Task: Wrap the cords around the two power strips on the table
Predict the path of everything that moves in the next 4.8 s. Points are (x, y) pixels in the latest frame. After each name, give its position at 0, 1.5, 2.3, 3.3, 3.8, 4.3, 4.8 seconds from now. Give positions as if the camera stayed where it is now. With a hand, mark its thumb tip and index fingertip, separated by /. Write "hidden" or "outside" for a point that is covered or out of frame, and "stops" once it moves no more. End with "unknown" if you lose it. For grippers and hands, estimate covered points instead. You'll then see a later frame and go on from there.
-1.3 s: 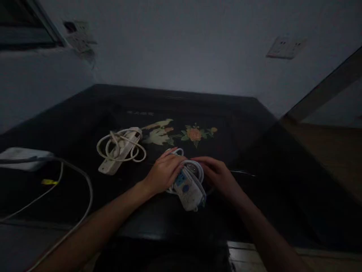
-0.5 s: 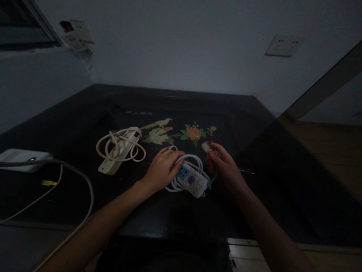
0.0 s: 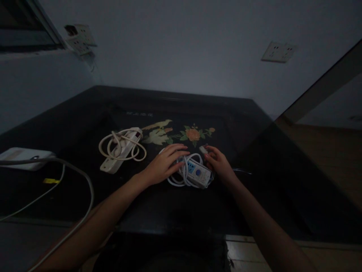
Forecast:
white power strip with blue sockets and cord: (192, 171) (187, 158) (185, 159) (189, 158) (190, 158) (185, 162) (183, 162)
left hand: (183, 163)/(191, 154) (181, 173)/(171, 162) (178, 164)/(170, 158) (188, 164)/(192, 161) (190, 163)/(190, 163) (180, 151)/(180, 155) (166, 138)/(169, 142)
right hand: (204, 155)/(204, 149) (255, 139)/(265, 137) (243, 139)/(256, 137) (259, 136)/(259, 130) (241, 145)/(243, 140) (223, 158)/(225, 153) (214, 166)/(215, 167)

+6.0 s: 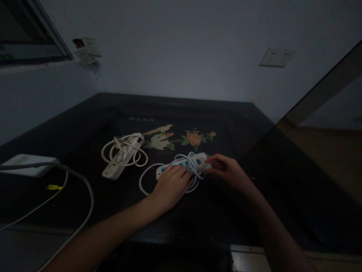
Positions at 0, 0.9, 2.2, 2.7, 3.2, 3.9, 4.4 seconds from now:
white power strip with blue sockets and cord: (183, 165) (184, 163) (188, 168) (181, 169) (183, 169) (198, 151) (203, 147)
left hand: (192, 180)/(192, 177) (192, 181)/(197, 170) (185, 177)/(191, 165) (164, 145)/(163, 135) (170, 152)/(170, 144) (168, 151)/(170, 145) (176, 161)/(181, 154)
right hand: (206, 171)/(206, 164) (205, 169)/(202, 166) (201, 167)/(200, 166) (199, 174)/(194, 156) (198, 177)/(194, 152) (208, 163)/(209, 145) (211, 158)/(216, 143)

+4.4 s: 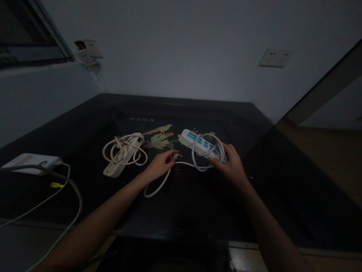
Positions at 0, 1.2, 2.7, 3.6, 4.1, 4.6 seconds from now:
white power strip with blue sockets and cord: (202, 147) (192, 155) (192, 159) (192, 159) (195, 160) (198, 161)
left hand: (175, 160)/(180, 153) (189, 171)/(194, 166) (186, 169)/(189, 164) (185, 171)/(191, 164) (185, 174)/(188, 166) (180, 172)/(183, 165)
right hand: (209, 156)/(214, 142) (204, 166)/(204, 150) (198, 176)/(204, 146) (203, 165)/(198, 159) (259, 141)/(264, 134) (355, 137)/outside

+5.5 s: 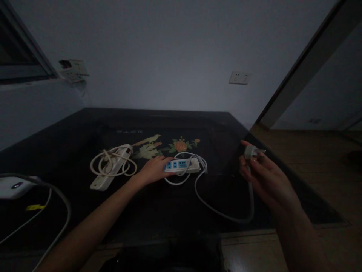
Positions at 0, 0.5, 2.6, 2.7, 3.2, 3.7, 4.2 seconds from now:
white power strip with blue sockets and cord: (182, 165) (168, 180) (164, 188) stops
left hand: (173, 173)/(174, 160) (167, 193)/(160, 179) (161, 149)/(162, 149) unknown
right hand: (247, 158)/(244, 144) (233, 134)/(235, 128) (263, 177)/(264, 176) (256, 179)/(259, 175) (253, 181)/(254, 173) (249, 194)/(247, 183) (232, 191)/(234, 185)

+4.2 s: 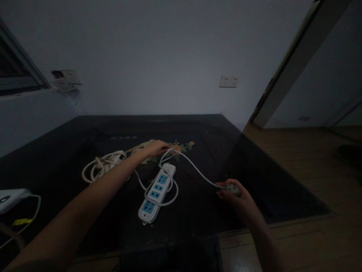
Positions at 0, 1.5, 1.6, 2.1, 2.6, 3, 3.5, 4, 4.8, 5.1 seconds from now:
white power strip with blue sockets and cord: (158, 191) (159, 191) (159, 190) (159, 190) (156, 194) (170, 189) (180, 186) stops
left hand: (168, 151)/(169, 152) (184, 165)/(183, 164) (184, 164)/(183, 163) (172, 150)/(173, 149) (163, 115)/(161, 117) (162, 122)/(160, 124) (172, 145)/(170, 146) (188, 144)/(186, 144) (169, 162)/(172, 161) (160, 182)/(164, 180)
right hand: (223, 190)/(226, 184) (186, 168)/(188, 162) (184, 170)/(187, 163) (185, 169)/(187, 163) (160, 199)/(152, 181) (176, 198)/(171, 178) (185, 197)/(181, 177) (182, 196)/(180, 176) (189, 192)/(182, 173) (187, 192)/(180, 178)

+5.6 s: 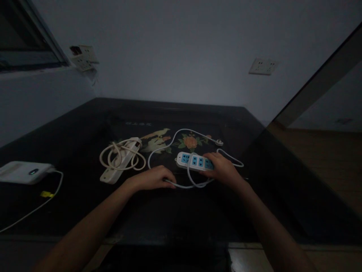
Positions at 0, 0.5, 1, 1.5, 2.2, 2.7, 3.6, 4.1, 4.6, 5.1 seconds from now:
white power strip with blue sockets and cord: (198, 162) (192, 167) (199, 168) (198, 168) (197, 169) (198, 168) (197, 168) (204, 169) (198, 169) (198, 169)
left hand: (176, 188)/(177, 190) (178, 199)/(179, 199) (179, 170)/(184, 167) (181, 177)/(186, 162) unknown
right hand: (203, 171)/(203, 159) (197, 175)/(197, 162) (233, 167)/(231, 177) (217, 181)/(212, 180) (218, 181)/(214, 180) (221, 178)/(217, 179) (220, 178)/(216, 180) (203, 188)/(200, 184) (198, 185)/(196, 187) (203, 186)/(198, 184)

